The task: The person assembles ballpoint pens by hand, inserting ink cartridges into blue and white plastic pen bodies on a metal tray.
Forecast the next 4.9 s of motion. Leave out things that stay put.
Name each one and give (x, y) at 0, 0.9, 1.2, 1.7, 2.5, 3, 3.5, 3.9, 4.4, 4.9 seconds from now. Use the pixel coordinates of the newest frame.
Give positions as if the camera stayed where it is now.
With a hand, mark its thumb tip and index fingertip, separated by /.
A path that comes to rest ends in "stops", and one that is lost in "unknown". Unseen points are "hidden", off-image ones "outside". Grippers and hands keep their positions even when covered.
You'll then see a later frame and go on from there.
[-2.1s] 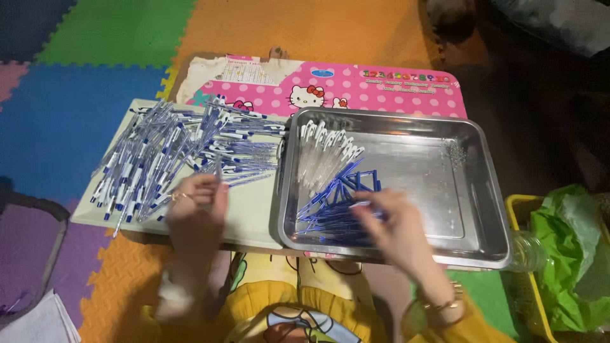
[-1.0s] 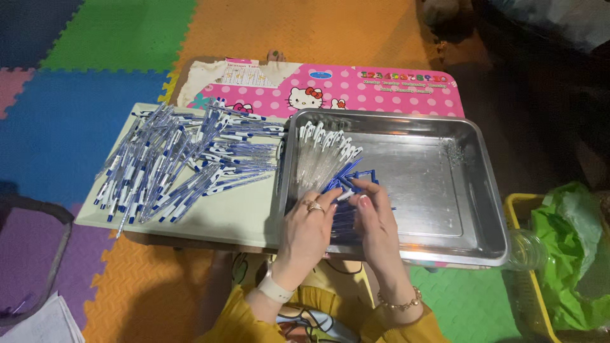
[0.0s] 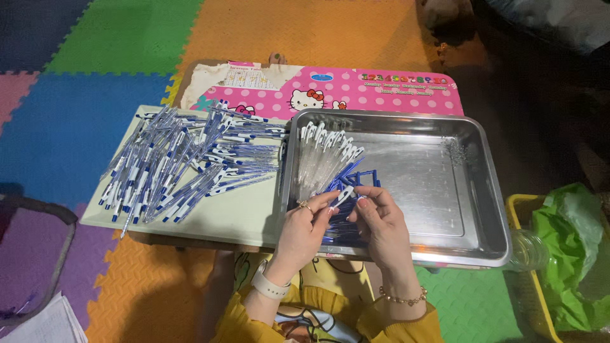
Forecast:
left hand: (328, 211)/(340, 195) (332, 210)/(339, 194) (332, 211)/(339, 194) (332, 211)/(339, 195) (332, 211)/(339, 195) (333, 212)/(339, 195) (333, 211)/(340, 193) (334, 212)/(339, 195) (334, 211)/(339, 194) (322, 202)/(330, 186)
right hand: (361, 199)/(358, 190) (360, 200)/(355, 191) (360, 199)/(355, 191) (361, 201)/(355, 193) (360, 201)/(356, 194) (361, 200)/(355, 193) (361, 200)/(355, 192) (361, 200)/(355, 192) (360, 201)/(356, 193) (346, 204)/(345, 198)

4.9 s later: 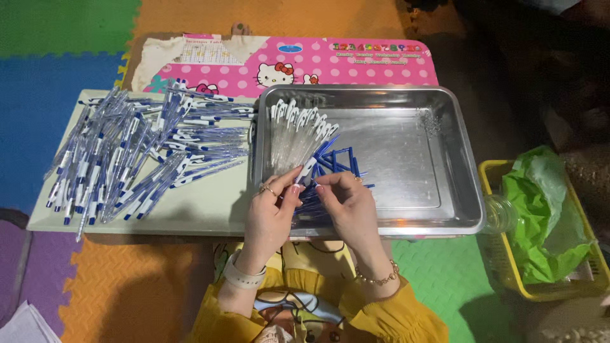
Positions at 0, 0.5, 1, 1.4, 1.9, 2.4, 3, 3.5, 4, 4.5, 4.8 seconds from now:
clear pen with white clip: (299, 179) (301, 180) (302, 181) (303, 182) (296, 174) (307, 187) (308, 190) (304, 186) (307, 178) (280, 158) (246, 158)
thin blue ink refill: hidden hidden hidden hidden hidden (353, 166) (354, 174) (351, 182) (358, 176) (366, 177) (366, 178)
left hand: (294, 187)/(302, 168) (293, 187)/(302, 167) (296, 190)/(302, 167) (300, 193)/(304, 169) (289, 186)/(297, 162) (303, 192)/(312, 183) (300, 198)/(309, 192) (297, 194)/(303, 184) (311, 180)/(315, 174) (264, 161)/(283, 152) (244, 165)/(252, 154)
right hand: (320, 186)/(320, 180) (318, 185)/(317, 177) (309, 188)/(309, 181) (309, 189)/(307, 183) (313, 180)/(312, 169) (341, 161)/(322, 163) (330, 168)/(319, 185) (326, 170)/(316, 167) (338, 167)/(322, 168) (334, 174)/(327, 168) (335, 175)/(329, 171)

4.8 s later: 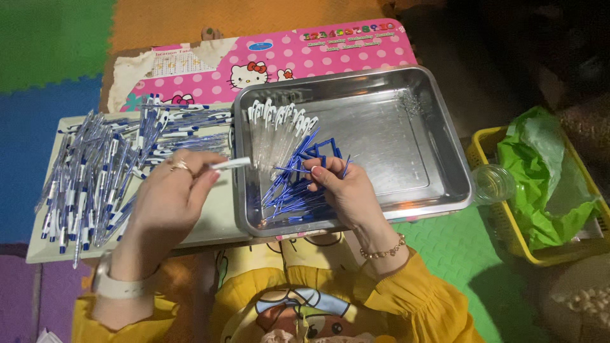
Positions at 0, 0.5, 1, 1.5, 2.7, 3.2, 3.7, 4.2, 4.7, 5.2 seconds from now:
clear pen with white clip: (215, 167) (238, 184) (275, 188) (195, 195) (117, 166) (255, 132) (254, 122) stops
clear pen with white clip: hidden hidden hidden hidden hidden hidden hidden (154, 187) (269, 171) (272, 171)
thin blue ink refill: (345, 169) (325, 184) (305, 200) hidden hidden hidden hidden hidden hidden hidden
left hand: (214, 174)/(222, 162) (251, 189)/(245, 185) (281, 192)/(277, 200) (194, 205)/(207, 188) (115, 178)/(111, 158) (259, 141)/(258, 122) (218, 146)/(218, 133) (167, 189)/(150, 204) (276, 172)/(258, 160) (259, 167)/(256, 160)
right hand: (313, 170)/(308, 166) (312, 179)/(309, 173) (294, 199)/(295, 193) (395, 129)/(401, 126) (324, 179)/(318, 170) (323, 177)/(319, 173) (322, 179)/(319, 174) (326, 178)/(316, 170) (305, 180)/(295, 171) (306, 181)/(300, 173)

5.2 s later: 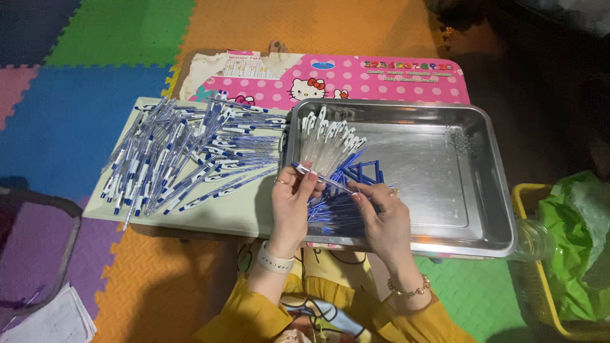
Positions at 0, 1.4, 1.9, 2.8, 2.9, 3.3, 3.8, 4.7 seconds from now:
clear pen with white clip: (324, 179) (322, 178) (320, 176) (331, 180) (331, 181) (329, 178) (336, 180) (343, 197)
thin blue ink refill: hidden hidden (345, 184) hidden hidden hidden (372, 170) (390, 191)
left hand: (313, 173)/(310, 166) (317, 181)/(308, 158) (320, 180)/(314, 156) (330, 188)/(327, 164) (331, 189)/(327, 165) (330, 188)/(325, 166) (332, 186)/(336, 169) (332, 196)/(346, 205)
right hand: (356, 195)/(351, 186) (354, 197)/(349, 189) (352, 191)/(343, 176) (339, 183)/(339, 176) (339, 183)/(337, 176) (339, 181)/(338, 177) (355, 174)/(352, 164) (372, 181)/(354, 177)

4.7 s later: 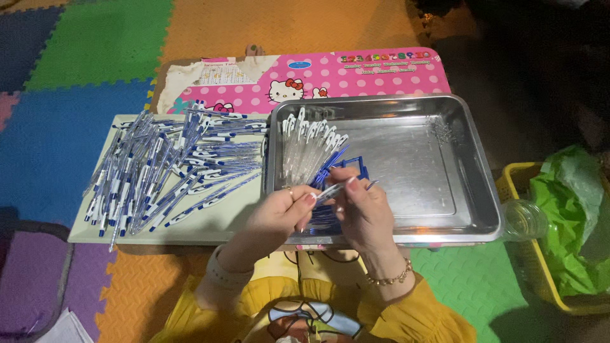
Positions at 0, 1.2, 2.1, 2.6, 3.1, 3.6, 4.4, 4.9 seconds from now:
clear pen with white clip: (322, 196) (324, 182) (316, 186) (308, 188) (295, 124) (289, 129) stops
clear pen with white clip: hidden hidden hidden hidden hidden hidden (206, 190) (226, 177)
thin blue ink refill: (370, 186) (377, 179) (390, 189) (422, 156) (449, 129) (471, 106) hidden hidden
left hand: (310, 197)/(326, 205) (325, 181)/(305, 185) (319, 200)/(316, 196) (310, 203)/(306, 198) (300, 132)/(288, 121) (282, 143)/(269, 119) (231, 186)/(221, 187) (231, 182)/(224, 173)
right hand: (350, 177)/(333, 174) (356, 171)/(338, 168) (357, 184)/(356, 180) (327, 204)/(323, 188) (401, 170)/(401, 163) (457, 118)/(466, 116) (368, 183)/(344, 180) (335, 199)/(325, 197)

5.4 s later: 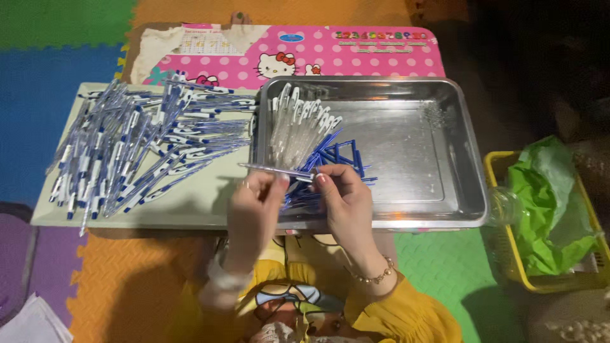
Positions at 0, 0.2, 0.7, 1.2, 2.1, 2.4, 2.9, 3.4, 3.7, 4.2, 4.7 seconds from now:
clear pen with white clip: (281, 172) (298, 182) (301, 177) (303, 179) (308, 184) (298, 196) (276, 186) (297, 171) (294, 176) (304, 175) (285, 106)
thin blue ink refill: hidden hidden hidden hidden (353, 169) (406, 141) (393, 160) (393, 166) (365, 179) (324, 197) (437, 138)
blue pen plunger: hidden hidden hidden hidden (331, 159) (379, 137) (385, 150) (382, 156) hidden hidden hidden
left hand: (284, 181)/(281, 187) (295, 185)/(299, 166) (296, 188)/(309, 176) (298, 190)/(306, 173) (301, 190)/(317, 191) (294, 200)/(315, 205) (272, 186)/(288, 191) (302, 183)/(298, 187) (293, 186)/(286, 190) (305, 186)/(301, 188) (286, 119)/(273, 100)
right hand: (322, 177)/(320, 173) (324, 181)/(323, 177) (313, 186)/(313, 179) (314, 183)/(312, 177) (330, 158)/(319, 154) (404, 128)/(384, 124) (372, 150)/(355, 146) (364, 159)/(352, 152) (338, 191)/(335, 184) (315, 192)/(313, 184) (421, 141)/(430, 141)

